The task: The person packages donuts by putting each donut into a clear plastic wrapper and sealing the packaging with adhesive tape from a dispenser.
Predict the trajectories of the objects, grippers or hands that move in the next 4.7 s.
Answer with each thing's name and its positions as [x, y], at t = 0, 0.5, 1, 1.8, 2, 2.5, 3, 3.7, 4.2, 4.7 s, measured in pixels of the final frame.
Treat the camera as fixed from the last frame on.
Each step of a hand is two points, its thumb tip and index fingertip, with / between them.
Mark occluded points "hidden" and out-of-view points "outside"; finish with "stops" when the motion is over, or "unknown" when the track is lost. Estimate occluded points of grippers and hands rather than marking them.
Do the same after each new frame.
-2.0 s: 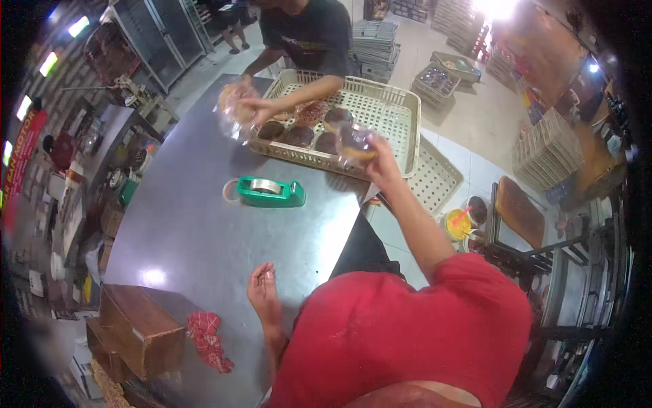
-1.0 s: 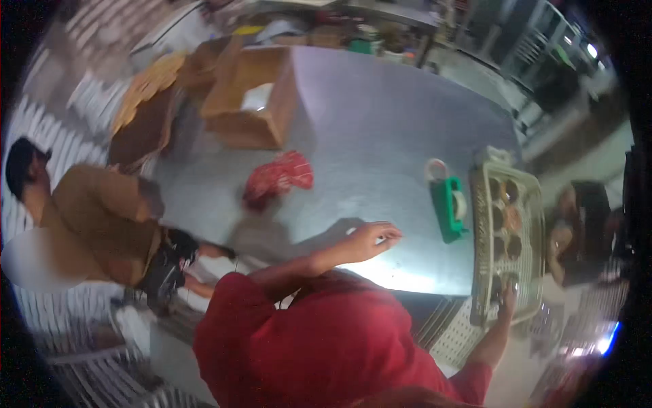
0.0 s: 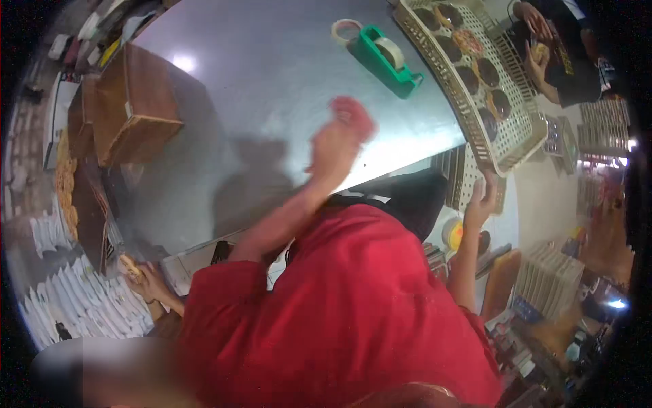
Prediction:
red patterned cloth: [350, 119] [291, 115] [329, 166] [257, 147] stops
sprinkle donut in clear wrapper: [129, 267] [129, 267] [129, 267] [129, 267] outside [363, 176] [351, 139] [355, 111] [344, 135] [374, 135]
left hand: [352, 141]/[350, 138] [306, 141]/[308, 131] [313, 165]/[317, 157] [311, 18]/[310, 20] outside [367, 96]/[358, 111] [310, 127]/[329, 114] [334, 94]/[336, 87] [323, 113]/[322, 112] [368, 141]/[367, 134]
right hand: [479, 180]/[485, 170] [476, 199]/[480, 191] [374, 158]/[370, 147] [446, 194]/[446, 188] [442, 172]/[442, 166] [413, 124]/[369, 120] [352, 159]/[361, 114] [420, 116]/[421, 109] [376, 135]/[378, 124] [370, 120]/[372, 121]

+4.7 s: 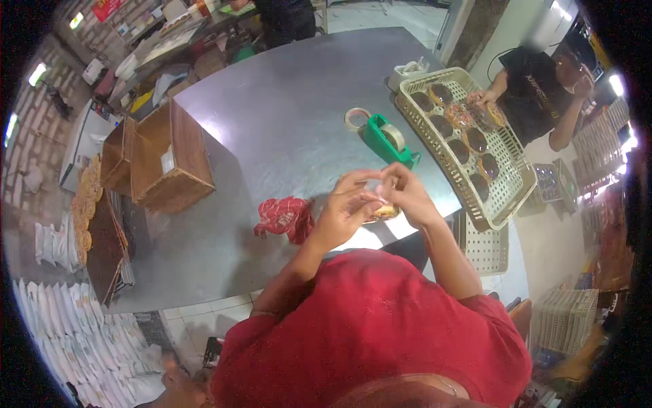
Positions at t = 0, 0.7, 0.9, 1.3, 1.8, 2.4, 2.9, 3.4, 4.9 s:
sprinkle donut in clear wrapper: [381, 209] [359, 221] [362, 221] [361, 224] [361, 224] [434, 205] [508, 190] [500, 189] [488, 202]
sprinkle donut in clear wrapper: hidden hidden hidden hidden hidden hidden hidden [214, 200] [390, 66]
left hand: [377, 205]/[376, 200] [355, 224]/[355, 222] [358, 222]/[357, 221] [359, 219]/[359, 218] [358, 211]/[357, 206] [404, 201]/[419, 180] [335, 197]/[338, 186] [321, 198]/[325, 189] [382, 68]/[379, 57]
right hand: [378, 190]/[380, 192] [412, 151]/[418, 155] [401, 146]/[406, 153] [420, 161]/[426, 166] [371, 205]/[380, 210] [464, 189]/[440, 174] [501, 209]/[487, 198] [496, 175]/[494, 177] [450, 201]/[452, 194]

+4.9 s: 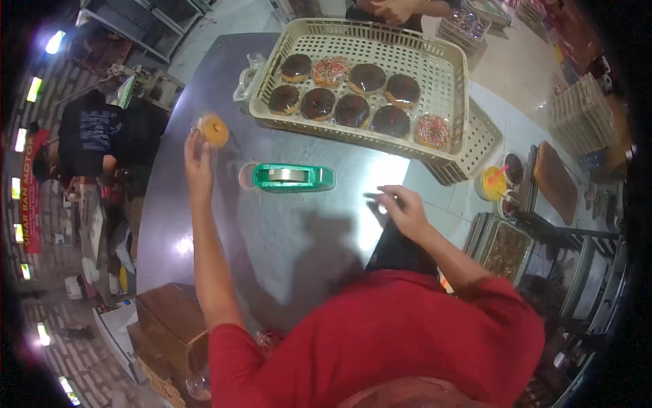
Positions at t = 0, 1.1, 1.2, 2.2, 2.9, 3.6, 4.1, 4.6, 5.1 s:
sprinkle donut in clear wrapper: [212, 131] [298, 331] [275, 352] [265, 359] [261, 378] outside [294, 359] [300, 309] [324, 286]
left hand: [208, 142]/[199, 130] [265, 287]/[261, 281] [257, 303]/[251, 297] [268, 309]/[267, 306] [235, 330]/[239, 324] [262, 329]/[258, 324] [301, 307]/[297, 302] [305, 276]/[301, 272] [325, 285]/[325, 281]
right hand: [383, 200]/[380, 187] [319, 251]/[313, 244] [316, 274]/[315, 272] [291, 292]/[287, 287] [305, 297]/[308, 288] [304, 336]/[306, 328] [309, 299]/[292, 263] [314, 273]/[315, 263] [313, 169]/[316, 159]

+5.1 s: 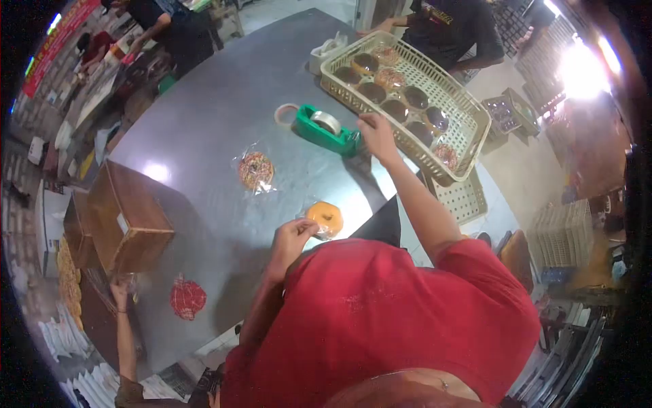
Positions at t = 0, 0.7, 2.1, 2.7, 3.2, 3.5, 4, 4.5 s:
sprinkle donut in clear wrapper: [324, 218] [327, 221] [468, 130] [453, 139] stops
sprinkle donut in clear wrapper: [256, 170] [256, 170] [256, 170] [256, 170] [256, 170] [261, 194] [261, 201] hidden
left hand: [314, 228]/[314, 227] [319, 225]/[318, 218] [287, 193]/[283, 179] [264, 207]/[247, 181] [257, 192]/[244, 173] [252, 140]/[248, 128] [227, 205]/[216, 204] [318, 159]/[317, 132]
right hand: [359, 125]/[362, 121] [356, 132]/[367, 133] [482, 135]/[476, 131] [451, 134]/[454, 131] [384, 153]/[385, 145] [316, 212]/[311, 202] [335, 211]/[331, 200] [287, 210]/[282, 174]

